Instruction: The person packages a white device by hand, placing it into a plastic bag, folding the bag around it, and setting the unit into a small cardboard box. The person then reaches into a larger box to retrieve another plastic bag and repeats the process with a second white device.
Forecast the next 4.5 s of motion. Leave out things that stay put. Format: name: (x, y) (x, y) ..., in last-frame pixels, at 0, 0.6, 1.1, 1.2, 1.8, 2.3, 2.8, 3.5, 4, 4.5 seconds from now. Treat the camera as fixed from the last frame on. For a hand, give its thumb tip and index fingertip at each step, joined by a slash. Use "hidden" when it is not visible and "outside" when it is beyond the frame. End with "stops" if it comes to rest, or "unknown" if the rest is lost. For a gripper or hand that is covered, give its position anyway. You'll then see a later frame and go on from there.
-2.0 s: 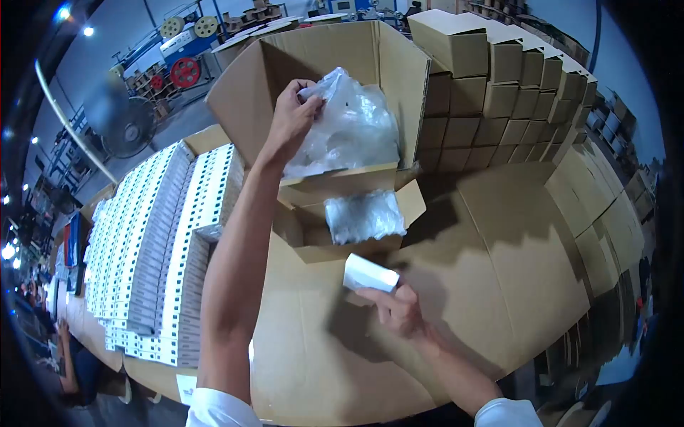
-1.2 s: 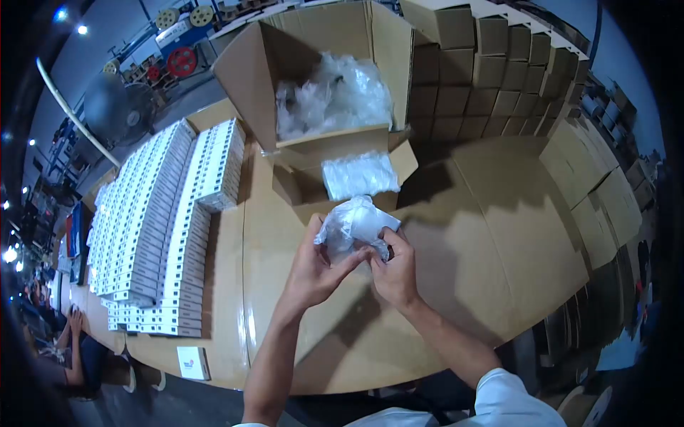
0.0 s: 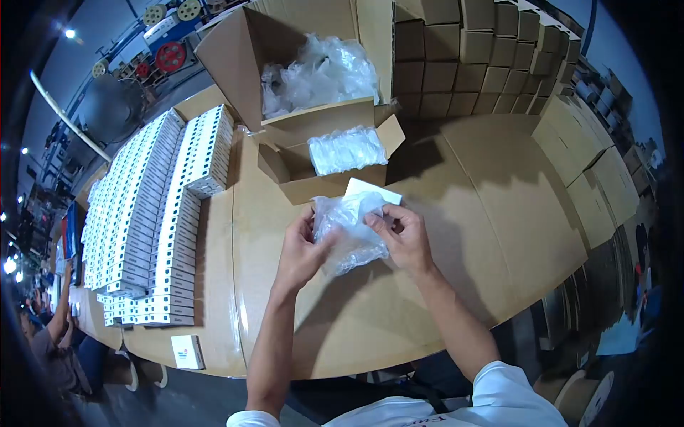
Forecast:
white square device: (371, 199) (373, 201) (381, 197) (369, 202) (355, 216) (349, 220) (351, 217) (358, 213) (369, 221) (358, 212)
clear plastic bag: (349, 232) (351, 233) (339, 225) (347, 233) (338, 246) (327, 250) (332, 257) (323, 232) (328, 220) (336, 238)
left hand: (339, 220)/(335, 215) (315, 226)/(316, 219) (324, 232)/(323, 229) (332, 235)/(330, 227) (316, 242)/(307, 244) (293, 238)/(283, 250) (316, 236)/(296, 248) (310, 237)/(297, 208) (320, 223)/(315, 215) (335, 237)/(323, 220)
right hand: (367, 219)/(373, 225) (380, 208)/(376, 225) (379, 214)/(375, 201) (363, 224)/(368, 212) (356, 236)/(359, 236) (345, 261)/(349, 234) (348, 245)/(353, 238) (349, 236)/(358, 231) stops

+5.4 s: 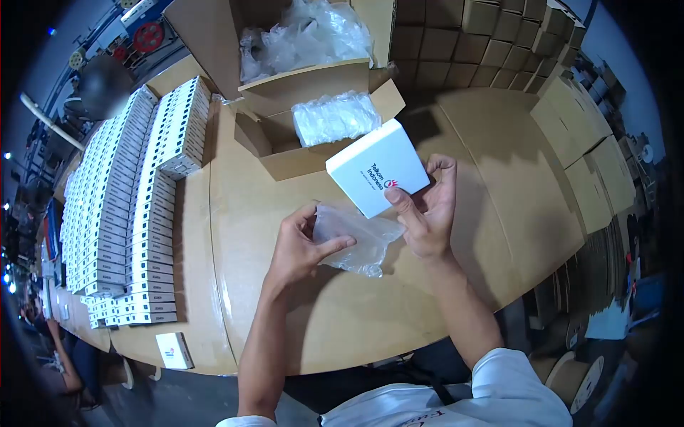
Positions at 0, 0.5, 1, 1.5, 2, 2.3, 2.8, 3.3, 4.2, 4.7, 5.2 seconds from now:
white square device: (376, 168) (372, 169) (368, 190) (364, 198) (357, 196) (332, 188) (337, 198) (342, 204) (340, 215) stops
clear plastic bag: (356, 240) (357, 242) (344, 237) (345, 237) (343, 233) (329, 228) (337, 222) (342, 204) (340, 213) (343, 213) (339, 218)
left hand: (353, 243)/(340, 218) (356, 248)/(344, 224) (344, 238)/(332, 213) (347, 241)/(335, 212) (334, 217)/(331, 207) (305, 199)/(311, 194) (298, 196)/(303, 194) (305, 201)/(305, 196) (332, 213)/(333, 207) (317, 204)/(304, 220) (308, 199)/(295, 215)
right hand: (391, 191)/(421, 168) (388, 183)/(413, 171) (386, 195)/(407, 173) (376, 198)/(394, 175) (367, 196)/(382, 182) (352, 211)/(360, 167) (361, 205)/(362, 170) (369, 196)/(369, 192) (356, 209)/(351, 199) (366, 190)/(368, 184) (355, 221)/(348, 199)

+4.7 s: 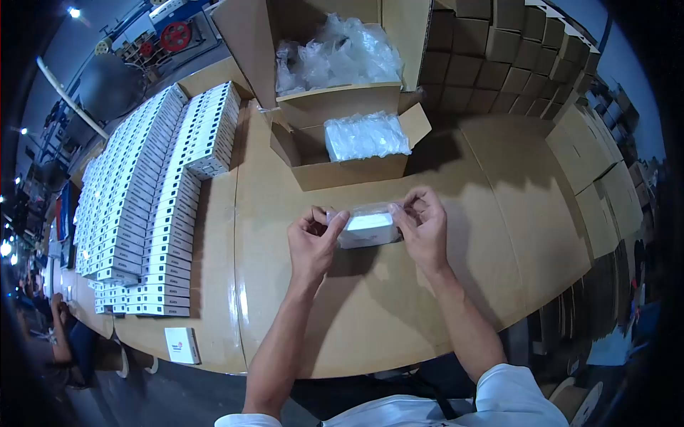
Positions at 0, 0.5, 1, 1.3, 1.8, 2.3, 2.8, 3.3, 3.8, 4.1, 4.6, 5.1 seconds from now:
white square device: (369, 228) (364, 230) (362, 232) (340, 208) (302, 133) (317, 140) hidden hidden hidden hidden hidden hidden
clear plastic bag: (369, 225) (364, 230) (362, 232) (340, 208) (302, 133) (317, 140) hidden hidden hidden hidden hidden hidden
white square device: hidden hidden hidden (186, 162) (193, 166) (182, 188) (262, 242) (355, 209) (361, 203) (397, 185) (360, 213) (361, 218)
clear plastic bag: hidden hidden hidden hidden hidden hidden hidden (338, 40) (318, 38) (309, 130) (357, 254) (346, 251)
left hand: (345, 215)/(331, 230) (337, 210)/(323, 224) (347, 234)/(336, 216) (268, 192)/(267, 188) (201, 177)/(190, 160) (187, 191)/(188, 185) (274, 263)/(247, 247) (343, 50)/(328, 43) (321, 34)/(318, 35) (326, 131)/(306, 107) (340, 233)/(348, 236) (331, 224)/(318, 228)
right hand: (391, 206)/(393, 200) (379, 234)/(373, 213) (386, 240)/(378, 217) (367, 214)/(363, 198) (312, 150)/(314, 136) (320, 152)/(322, 139) (290, 260)/(292, 219) (362, 238)/(355, 219) (367, 238)/(358, 228) (392, 222)/(389, 206) (355, 248)/(362, 229) (357, 248)/(364, 239)

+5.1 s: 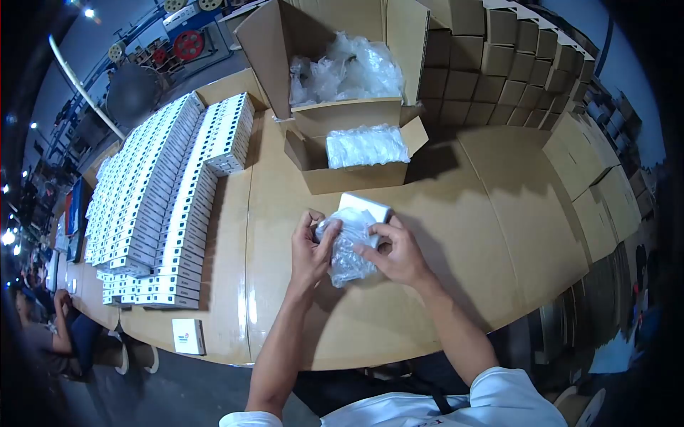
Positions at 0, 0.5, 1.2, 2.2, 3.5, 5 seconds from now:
white square device: (363, 215) (383, 205) (366, 212) (382, 207) (352, 233) (408, 182)
clear plastic bag: (349, 247) (366, 233) (354, 247) (353, 213) (350, 261) (368, 253)
left hand: (337, 222)/(325, 225) (336, 250)/(348, 222) (327, 217)/(330, 216) (333, 226)/(331, 213) (327, 239)/(318, 251) (367, 260)/(363, 247)
right hand: (360, 244)/(366, 237) (387, 217)/(381, 227) (367, 236)/(368, 232) (370, 226)/(389, 234) (362, 250)/(368, 254) (417, 205)/(443, 173)

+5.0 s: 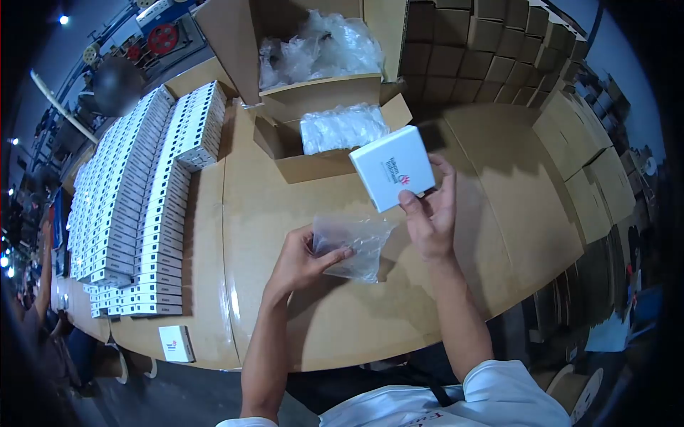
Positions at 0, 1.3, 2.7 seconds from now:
white square device: (392, 168) (356, 206) (340, 222)
clear plastic bag: (352, 247) (344, 251) (339, 215)
left hand: (350, 254)/(346, 240) (336, 231)/(334, 218) (300, 211)/(316, 201)
right hand: (403, 192)/(430, 155) (372, 213)/(377, 184) (359, 211)/(367, 172)

